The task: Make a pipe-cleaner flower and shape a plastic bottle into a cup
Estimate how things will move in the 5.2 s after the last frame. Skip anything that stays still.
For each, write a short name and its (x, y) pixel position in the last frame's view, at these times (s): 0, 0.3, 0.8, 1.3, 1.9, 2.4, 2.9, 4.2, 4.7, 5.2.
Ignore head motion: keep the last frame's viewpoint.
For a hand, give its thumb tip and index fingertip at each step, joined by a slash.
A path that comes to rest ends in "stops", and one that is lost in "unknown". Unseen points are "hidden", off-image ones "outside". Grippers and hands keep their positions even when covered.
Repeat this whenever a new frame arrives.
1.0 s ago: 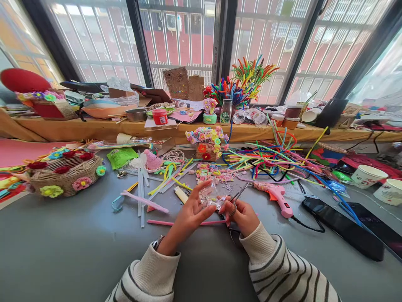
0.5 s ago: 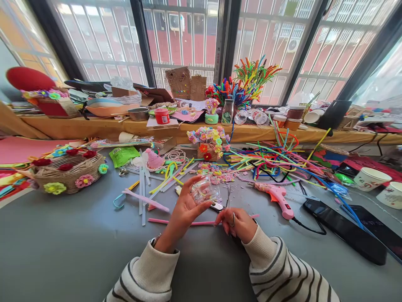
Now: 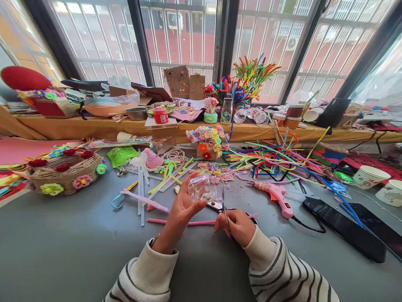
clear plastic bottle cup: (202, 189) (205, 189) (202, 189) (203, 192) (207, 197) (205, 195) (207, 199) (209, 199) (205, 195) (201, 191)
small metal scissors: (224, 209) (224, 211) (223, 210) (223, 212) (223, 211) (224, 210) (224, 211) (229, 211) (229, 210) (236, 209)
left hand: (206, 199)/(196, 171) (210, 202)/(196, 173) (203, 199)/(197, 176) (206, 197)/(202, 180) (207, 202)/(204, 183) (206, 198)/(204, 182) (208, 199)/(206, 184) (208, 200)/(209, 186) (206, 198)/(204, 184) (202, 196)/(202, 182)
right hand: (217, 214)/(214, 233) (216, 215)/(217, 234) (212, 220)/(222, 232) (211, 222)/(223, 232) (214, 221)/(231, 231) (213, 219)/(230, 230) (213, 219)/(230, 228) (219, 213)/(234, 224) (219, 217)/(231, 225) (222, 217)/(226, 219)

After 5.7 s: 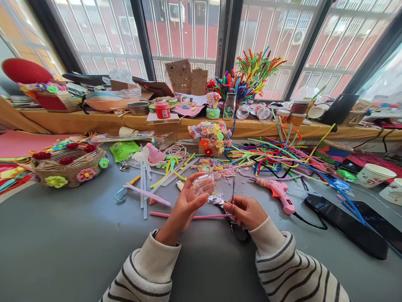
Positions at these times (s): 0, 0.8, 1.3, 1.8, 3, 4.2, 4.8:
clear plastic bottle cup: (203, 185) (206, 189) (205, 188) (209, 193) (208, 192) (207, 191) (207, 194)
small metal scissors: (233, 201) (225, 206) (226, 205) stops
left hand: (208, 194)/(204, 175) (209, 195)/(206, 176) (207, 191)/(205, 176) (208, 194)/(207, 179) (205, 191)/(204, 172) (202, 188)/(208, 175) (202, 186)/(211, 176)
right hand: (223, 205)/(229, 213) (218, 214)/(231, 224) (220, 209)/(229, 220) (218, 212)/(233, 221) (221, 207)/(233, 220) (220, 209)/(233, 223) (219, 211)/(235, 223)

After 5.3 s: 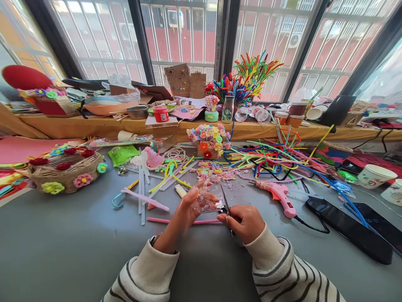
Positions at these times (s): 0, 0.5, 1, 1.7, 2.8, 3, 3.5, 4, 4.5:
clear plastic bottle cup: (205, 199) (204, 200) (200, 201) (198, 201) (200, 191) (202, 188) (208, 194) (201, 192) (199, 187)
small metal scissors: (227, 208) (226, 207) (225, 208) (227, 209) (237, 201) (230, 205) (226, 211) (232, 204) (234, 203)
left hand: (197, 190)/(209, 183) (196, 188)/(211, 187) (193, 187)/(212, 188) (191, 186)/(212, 189) (199, 193)/(200, 175) (203, 196)/(199, 172) (207, 203)/(204, 177) (182, 183)/(211, 184) (195, 189)/(194, 173)
right hand: (218, 215)/(235, 229) (218, 215)/(235, 228) (218, 216)/(235, 228) (219, 214)/(233, 227) (238, 195)/(233, 219) (222, 213)/(232, 228) (218, 218)/(230, 234) (224, 206)/(231, 222) (225, 207)/(227, 220)

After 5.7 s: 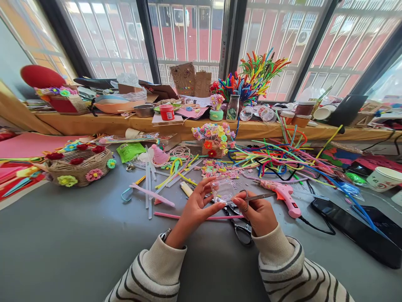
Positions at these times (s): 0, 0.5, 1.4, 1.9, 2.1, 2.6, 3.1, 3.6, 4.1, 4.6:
clear plastic bottle cup: (224, 190) (222, 195) (210, 187) (215, 193) (217, 194) (215, 193) (213, 192) (214, 196) (211, 195) hidden
small metal scissors: (252, 198) (255, 197) (238, 203) (231, 210) (231, 210) (232, 208) (235, 208) (233, 208) stops
left hand: (222, 205)/(216, 179) (223, 206)/(219, 184) (207, 192)/(204, 176) (214, 202)/(209, 178) (216, 205)/(210, 179) (214, 203)/(209, 178) (209, 196)/(208, 176) (210, 197)/(212, 177) (201, 187)/(211, 181) unknown
right hand: (236, 199)/(234, 204) (235, 197)/(235, 202) (226, 207)/(227, 217) (218, 220)/(230, 228) (219, 219)/(234, 230) (223, 212)/(233, 229) (225, 209)/(236, 225) (222, 214)/(238, 225) (222, 212)/(235, 226) (220, 214)/(235, 227)

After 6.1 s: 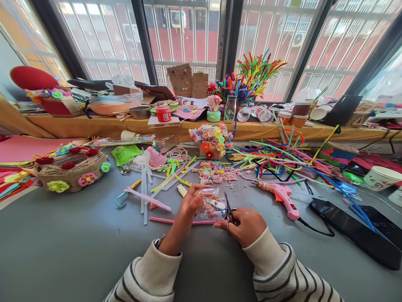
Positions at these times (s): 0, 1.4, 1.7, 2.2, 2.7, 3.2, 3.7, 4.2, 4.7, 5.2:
left hand: (202, 192)/(209, 190) (207, 198)/(212, 186) (208, 200)/(212, 187) (205, 196)/(212, 189) (198, 191)/(213, 191) (204, 195)/(216, 191) (195, 188)/(214, 192) (196, 190)/(211, 188) (209, 201)/(213, 189) (203, 197)/(213, 191)
right hand: (217, 221)/(234, 229) (214, 226)/(225, 232) (216, 221)/(230, 232) (221, 215)/(232, 227) (217, 219)/(230, 228) (217, 220)/(231, 230) (221, 214)/(230, 225) (215, 223)/(225, 234) (214, 224)/(232, 235) (222, 213)/(233, 232)

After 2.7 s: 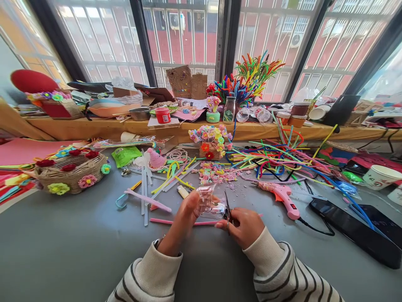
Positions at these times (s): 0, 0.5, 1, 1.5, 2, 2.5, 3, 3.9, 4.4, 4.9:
clear plastic bottle cup: (209, 201) (211, 203) (206, 202) (207, 199) (211, 203) (212, 205) (203, 191) stops
small metal scissors: (228, 212) (228, 212) (231, 211) (229, 215) (228, 213) (231, 211) (237, 209) (237, 208) (238, 208) (231, 207)
left hand: (198, 192)/(213, 192) (204, 196)/(215, 191) (195, 189)/(214, 192) (196, 191)/(210, 188) (209, 201)/(213, 190) (203, 198)/(213, 191) (193, 188)/(195, 173) (204, 197)/(204, 177) (215, 204)/(203, 176) (209, 198)/(202, 178)
right hand: (217, 219)/(231, 228) (218, 220)/(232, 230) (221, 215)/(230, 225) (216, 223)/(225, 234) (214, 224)/(233, 236) (222, 214)/(233, 232) (221, 213)/(227, 222) (221, 212)/(226, 224) (222, 211)/(228, 222) (222, 215)/(224, 229)

